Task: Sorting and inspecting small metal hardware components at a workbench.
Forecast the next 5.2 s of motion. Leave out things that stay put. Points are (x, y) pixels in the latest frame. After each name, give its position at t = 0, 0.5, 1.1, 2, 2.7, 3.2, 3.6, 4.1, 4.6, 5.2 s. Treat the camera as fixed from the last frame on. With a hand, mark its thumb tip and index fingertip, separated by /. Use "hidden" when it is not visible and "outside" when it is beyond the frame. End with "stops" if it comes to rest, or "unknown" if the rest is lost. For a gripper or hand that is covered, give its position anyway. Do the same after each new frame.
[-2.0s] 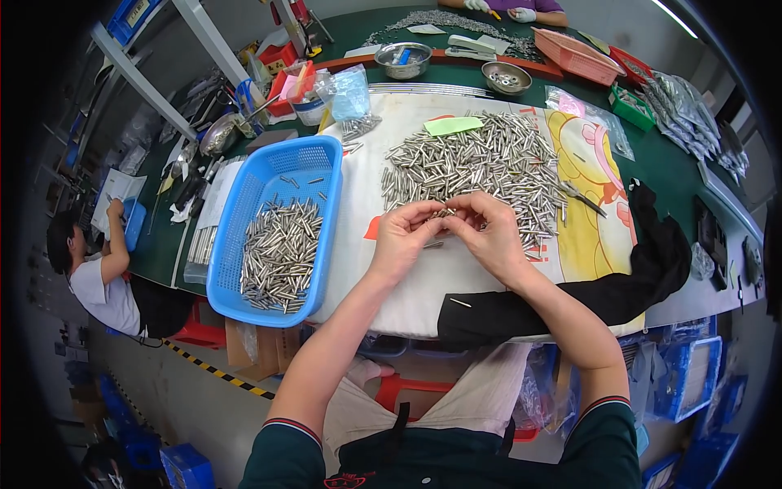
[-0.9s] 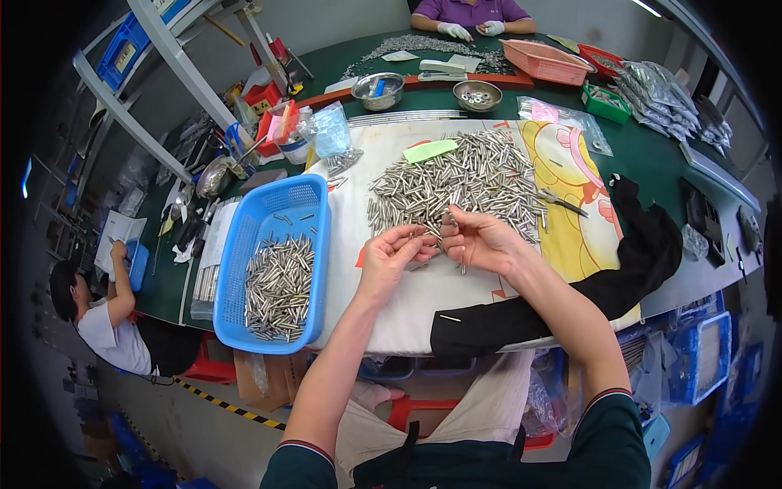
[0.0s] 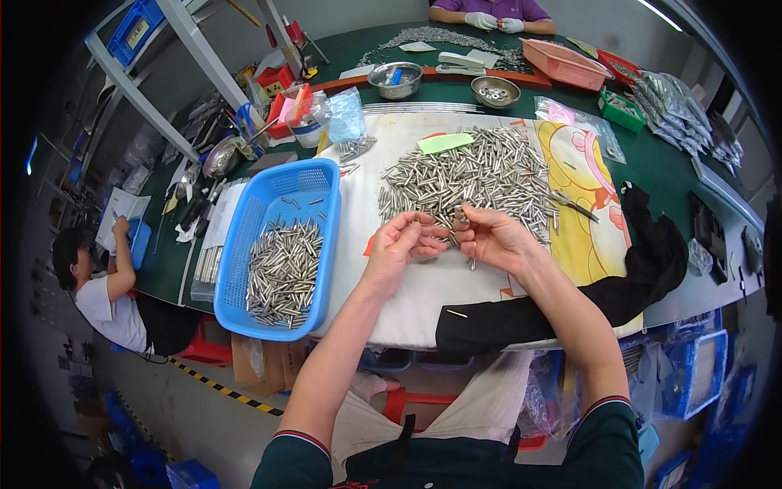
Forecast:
bunch of small steel pins: (461, 216) (302, 216) hidden hidden hidden hidden hidden hidden hidden hidden
small steel pin: hidden hidden (416, 217) (432, 231) (424, 235) (423, 234) (423, 234) (422, 235) (426, 227) (428, 230)
left hand: (416, 223)/(426, 220) (406, 208)/(417, 201) (420, 225)/(419, 210) (429, 243)/(429, 215) (426, 241)/(427, 231) (426, 241)/(423, 234) unknown
right hand: (461, 205)/(456, 214) (290, 228)/(293, 216) (425, 221)/(424, 214) (431, 212)/(436, 229) (425, 229)/(422, 250) (422, 229)/(427, 253) (423, 228)/(426, 254) (423, 229)/(426, 252) (428, 228)/(429, 234) (430, 228)/(431, 232)

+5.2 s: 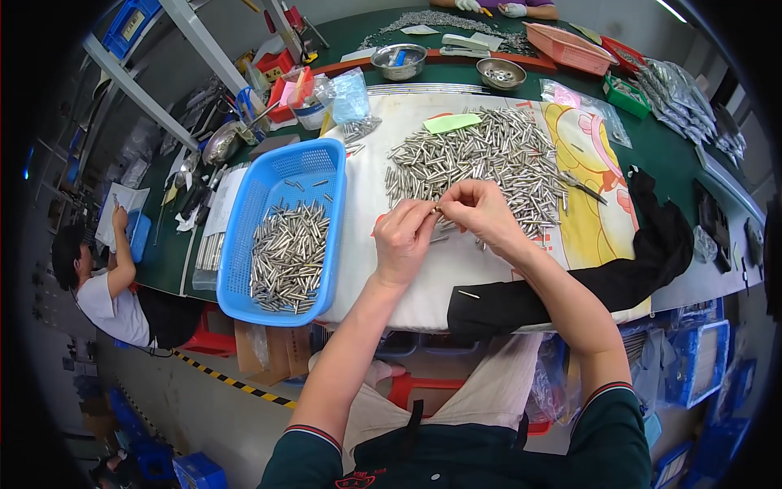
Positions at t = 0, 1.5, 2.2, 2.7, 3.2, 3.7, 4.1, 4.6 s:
metal scraper knife with wrapped handle: (583, 187) (583, 187) (583, 187) (603, 154) (510, 283) (496, 280) stops
small steel pin: (436, 209) (435, 206) (418, 242) (467, 295) stops
left hand: (428, 214)/(429, 206) (431, 213)/(429, 207) (431, 242)/(429, 244) (464, 303)/(463, 297) (462, 299)/(457, 296) stops
right hand: (438, 206)/(439, 211) (444, 205)/(449, 198) (548, 168)/(545, 156) (596, 164)/(604, 155) (552, 251)/(526, 282) (547, 241)/(521, 277) stops

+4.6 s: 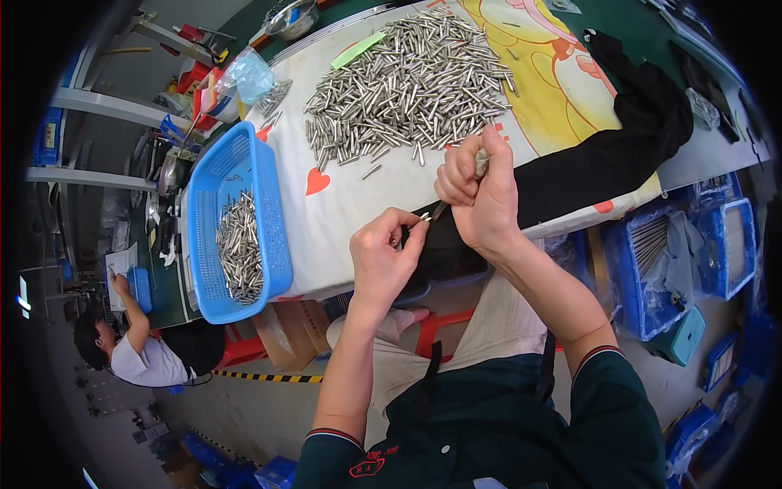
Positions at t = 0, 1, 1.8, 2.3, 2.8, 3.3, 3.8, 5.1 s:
metal scraper knife with wrapped handle: (457, 191) (449, 192) (463, 192) (461, 191) (441, 198) hidden hidden (554, 55)
small steel pin: (424, 220) (423, 219) (424, 221) (424, 222) (425, 221) (419, 219) (413, 208) hidden
left hand: (417, 226)/(409, 228) (415, 224)/(411, 225) (417, 226)/(413, 226) (417, 226)/(413, 226) (418, 226)/(414, 228) (415, 223)/(410, 224) (411, 213)/(406, 213) (387, 176)/(376, 167)
right hand: (489, 124)/(471, 176) (452, 155)/(443, 198) (483, 144)/(478, 183) (484, 137)/(474, 182) (441, 154)/(438, 200) (478, 29)/(484, 61) (517, 39)/(525, 33) (384, 146)/(381, 140)

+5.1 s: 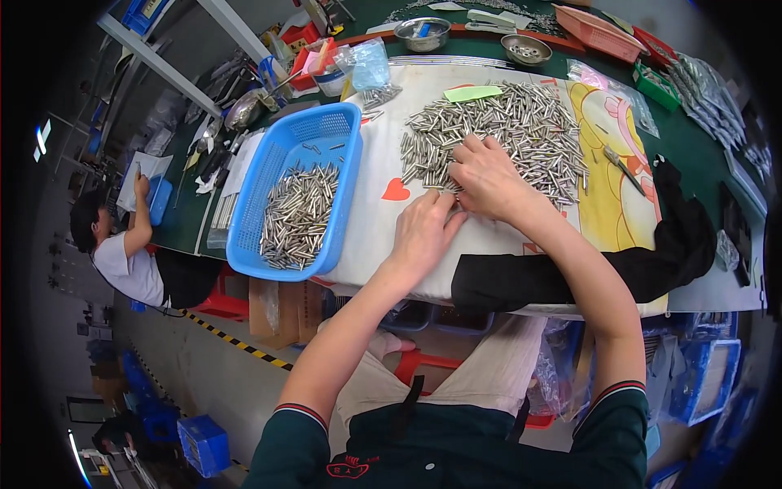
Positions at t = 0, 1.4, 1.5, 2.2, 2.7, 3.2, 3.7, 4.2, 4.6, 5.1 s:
bunch of small steel pins: hidden hidden hidden hidden (463, 159) (466, 159) (464, 170) stops
left hand: (456, 215)/(450, 203) (417, 203)/(413, 200) (415, 204)/(412, 201) (412, 196)/(414, 192) (453, 163)/(455, 153) (455, 166)/(458, 154) (453, 168)/(460, 164) (453, 169)/(464, 169) (451, 169)/(462, 172) (457, 176)/(466, 171)
right hand: (463, 189)/(462, 183) (455, 204)/(455, 200) (455, 204)/(455, 200) (453, 206)/(456, 203) (465, 164)/(465, 152) (468, 163)/(465, 150) (465, 170)/(470, 175) (467, 172)/(473, 178) (468, 170)/(471, 175) (464, 173)/(463, 166)

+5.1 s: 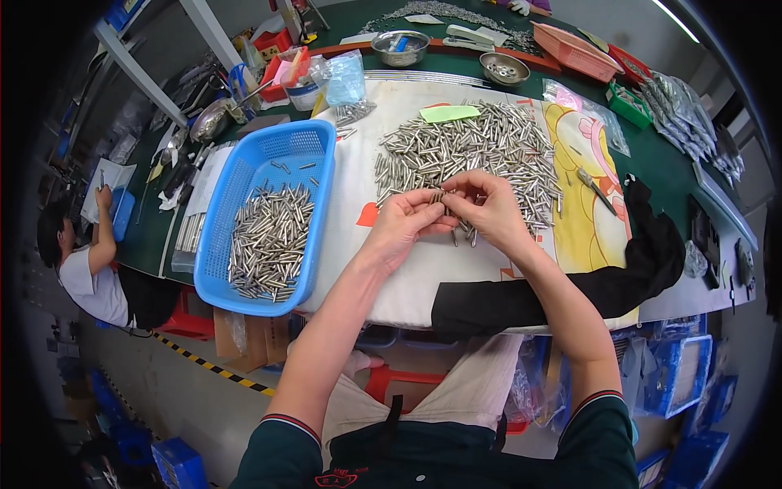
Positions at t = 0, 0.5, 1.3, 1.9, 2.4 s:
bunch of small steel pins: (440, 199) (454, 194) (512, 177) (509, 173) (502, 170)
left hand: (436, 203)/(445, 197) (442, 207)/(447, 187) (414, 195)/(430, 180) (419, 198)/(434, 186) (419, 199)/(433, 187)
right hand: (443, 200)/(442, 192) (456, 179)/(452, 190) (494, 151)/(513, 193) (496, 147)/(511, 188) (501, 142)/(509, 185)

